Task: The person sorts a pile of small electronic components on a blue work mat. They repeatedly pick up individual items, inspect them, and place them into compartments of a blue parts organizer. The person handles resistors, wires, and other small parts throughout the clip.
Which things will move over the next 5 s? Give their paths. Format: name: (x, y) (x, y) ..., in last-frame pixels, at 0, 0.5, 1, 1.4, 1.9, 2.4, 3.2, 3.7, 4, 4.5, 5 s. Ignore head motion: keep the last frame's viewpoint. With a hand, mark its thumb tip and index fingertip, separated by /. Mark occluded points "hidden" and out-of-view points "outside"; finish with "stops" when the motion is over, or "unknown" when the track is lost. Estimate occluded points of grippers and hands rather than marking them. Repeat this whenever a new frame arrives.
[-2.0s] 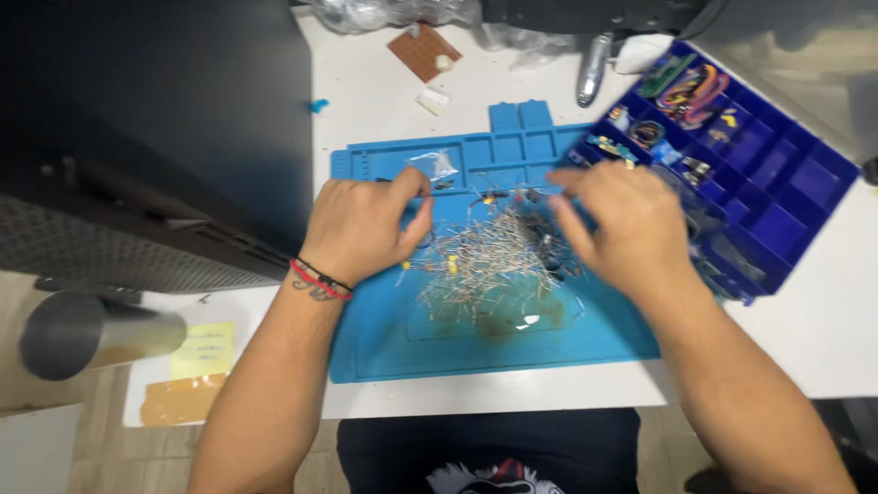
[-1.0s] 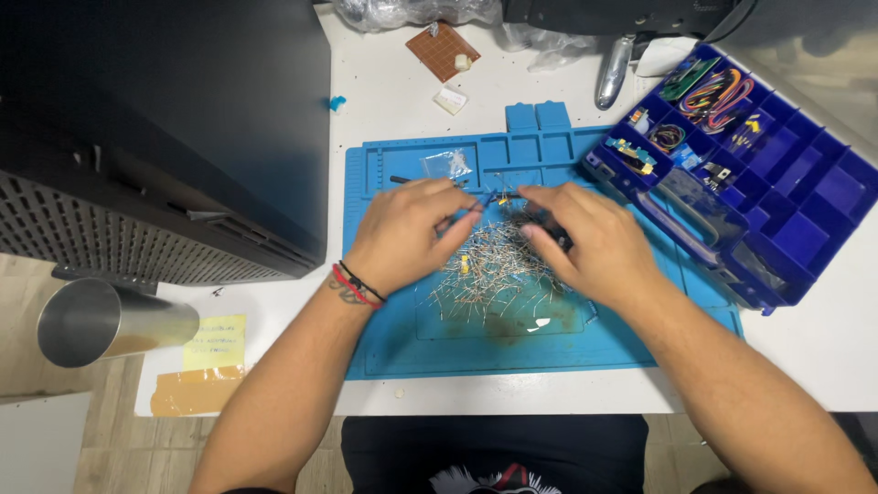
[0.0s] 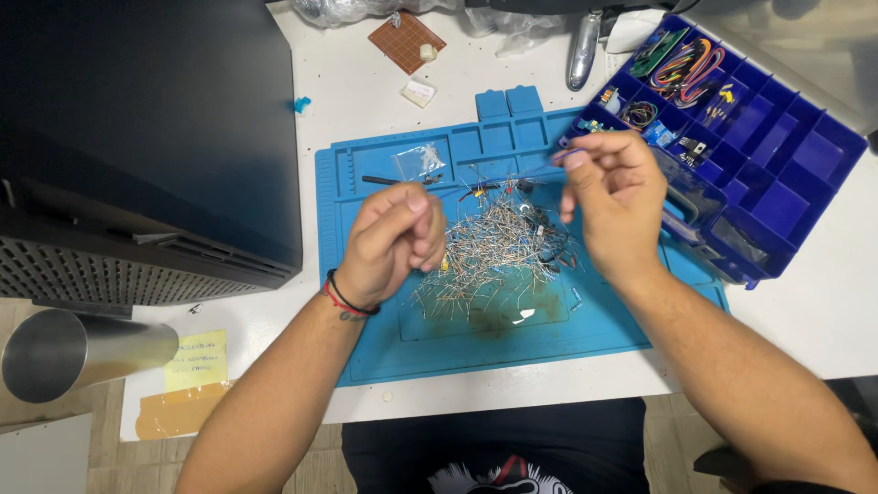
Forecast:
blue jumper wire: (501, 180) (442, 195) (516, 222) (472, 230) (497, 229) (491, 231) (492, 237) (487, 244) (491, 249) (494, 236) (488, 219)
left hand: (421, 199)/(426, 233) (362, 162)/(385, 136) (478, 239)/(492, 231) (473, 244)/(492, 231) (491, 242)/(514, 227) (491, 237)/(507, 237) (492, 249)/(502, 244) (492, 268)/(495, 252) (492, 271)/(493, 252) (487, 239)/(491, 224) (485, 227)/(486, 218)
right hand: (574, 153)/(577, 144) (487, 232)/(491, 229) (540, 211)/(539, 224) (497, 214)/(495, 215) (505, 221)/(500, 222) (501, 216)/(485, 220) (502, 235)/(498, 231) (500, 253)/(499, 242) (504, 254)/(501, 236) (502, 240)/(503, 221) (497, 219)/(487, 214)

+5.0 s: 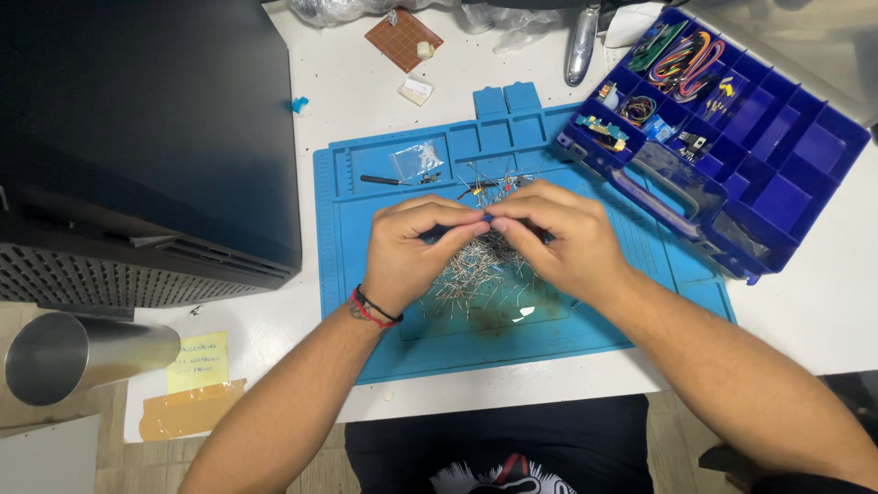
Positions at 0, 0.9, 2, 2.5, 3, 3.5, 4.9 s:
blue jumper wire: (487, 217) (491, 224) (489, 216) (490, 230) (487, 231) (494, 235) (631, 107)
left hand: (484, 225)/(484, 216) (484, 225)/(488, 215) (477, 219)/(489, 214) (482, 224)/(490, 225) (485, 228)/(488, 225) (482, 226)/(494, 223) (422, 182)/(425, 173)
right hand: (497, 217)/(486, 212) (494, 226)/(496, 221) (497, 216)/(495, 214) (492, 236)/(492, 229) (491, 238)/(494, 234) (493, 235)/(496, 235) (646, 135)/(632, 116)

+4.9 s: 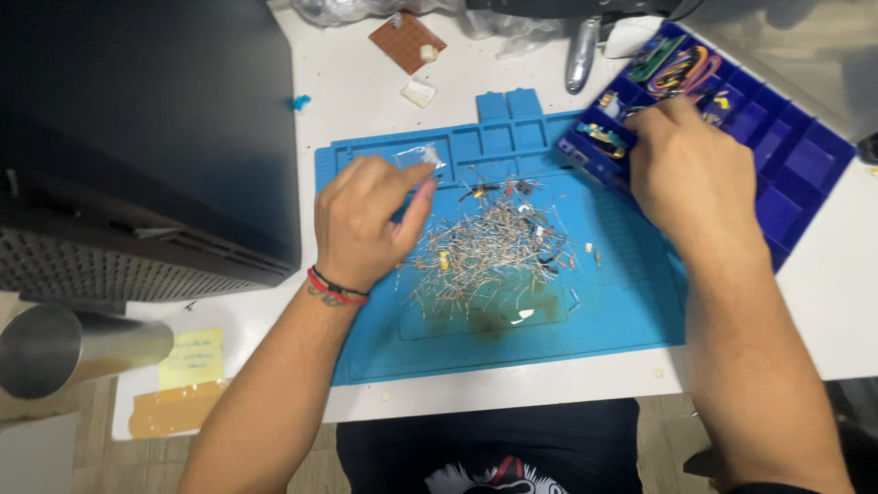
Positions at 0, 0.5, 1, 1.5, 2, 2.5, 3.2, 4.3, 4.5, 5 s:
brown jumper wire: hidden hidden hidden hidden hidden hidden (454, 220) (485, 209) (486, 208) (499, 200)
left hand: (428, 180)/(431, 171) (445, 231)/(443, 227) (431, 240)/(427, 242) (415, 228)/(415, 238) (428, 253)/(432, 255) (421, 263)/(411, 266) (438, 248)/(444, 237) (473, 227)/(484, 219) (477, 221)/(484, 214) (475, 226)/(484, 240)
right hand: (646, 142)/(633, 124) (642, 118)/(645, 99) (479, 242)/(478, 236) (465, 249)/(454, 245) (468, 245)/(463, 240) (456, 252)/(458, 244) (462, 240)/(463, 236) (493, 207)/(491, 201) (498, 202)/(493, 200) (526, 175)/(520, 175)

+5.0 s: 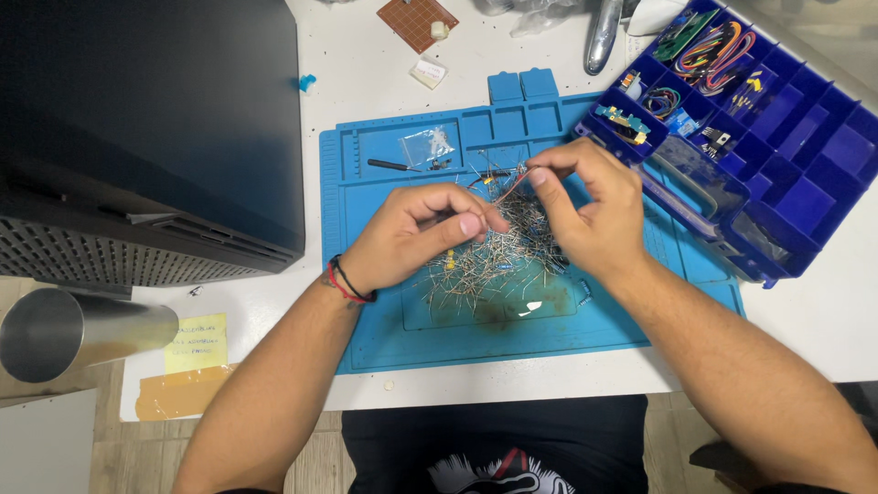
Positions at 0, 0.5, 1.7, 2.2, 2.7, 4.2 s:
brown jumper wire: (508, 191) (480, 203) (495, 208) (498, 206) (498, 212) (655, 98)
left hand: (481, 218)/(491, 233) (458, 195)/(465, 178) (481, 215)/(498, 205) (484, 219)/(505, 214) (487, 224)/(491, 211) (460, 187)/(465, 184)
right hand: (537, 164)/(530, 164) (487, 220)/(488, 222) (498, 211)/(485, 191) (502, 211)/(498, 173) (504, 208)/(501, 209) (674, 100)/(672, 101)

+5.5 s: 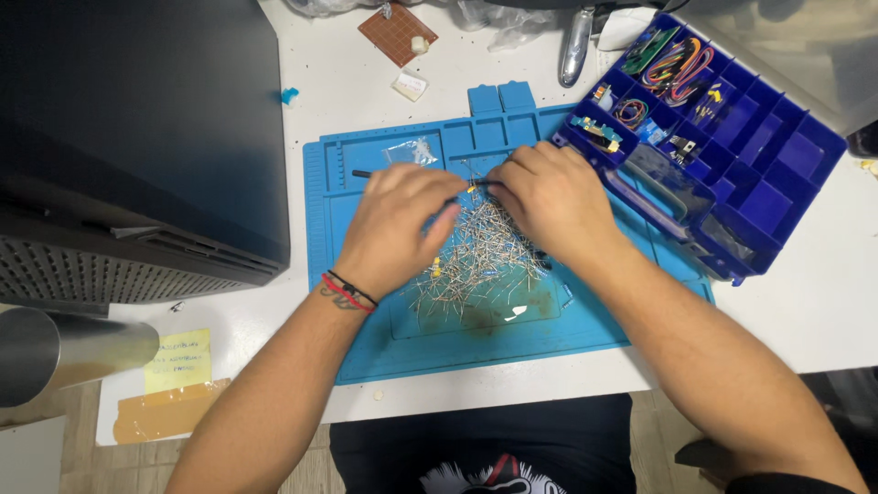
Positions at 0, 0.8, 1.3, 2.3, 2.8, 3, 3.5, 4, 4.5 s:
black component with leads: (483, 182) (472, 188) (464, 196) (746, 140) hidden hidden hidden hidden hidden
small yellow component: (472, 189) (472, 189) (472, 189) (472, 189) (472, 189) (472, 189) (466, 189) (460, 189) (453, 188)
left hand: (454, 207)/(465, 187) (461, 223)/(468, 179) (455, 207)/(456, 192) (455, 211)/(451, 210) (456, 207)/(450, 207) (452, 202)/(446, 199) (422, 197)/(433, 190) (419, 198)/(432, 191) (446, 197)/(448, 190)
right hand: (493, 185)/(496, 178) (481, 183)/(493, 187) (479, 196)/(483, 192) (745, 149)/(750, 143) (747, 182)/(758, 160) (727, 176)/(750, 164) (482, 195)/(476, 189) (467, 191)/(470, 193) (459, 186)/(461, 184)

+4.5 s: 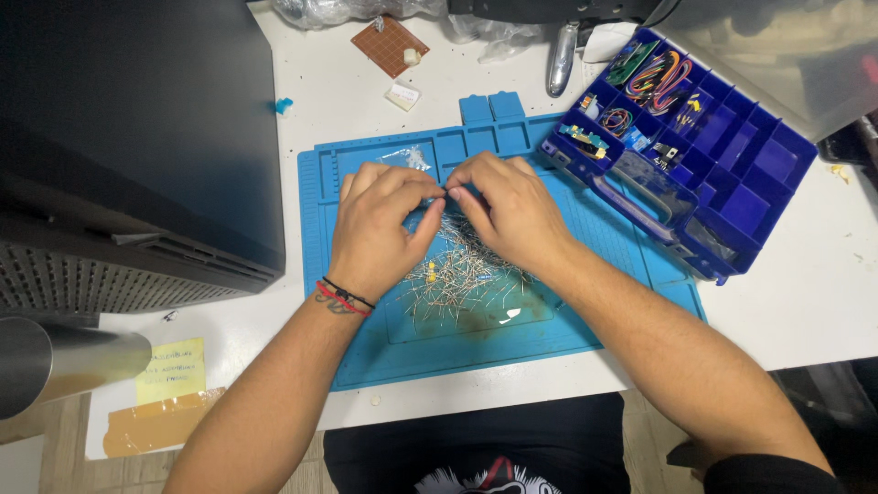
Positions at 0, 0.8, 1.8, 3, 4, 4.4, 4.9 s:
small yellow component: (446, 193) (578, 130) hidden hidden hidden hidden hidden
small dark component: hidden (423, 179) (408, 181) (481, 226) hidden hidden hidden
left hand: (439, 202)/(441, 195) (399, 175)/(416, 157) (403, 193)/(407, 181) (472, 228)/(477, 216) (395, 170)/(412, 151) (397, 173)/(391, 175) (404, 170)/(398, 172)
right hand: (452, 191)/(454, 189) (591, 133)/(591, 127) (563, 146)/(553, 135) (483, 225)/(482, 224) (605, 128)/(602, 117) (565, 147)/(557, 138) (547, 159)/(545, 147)

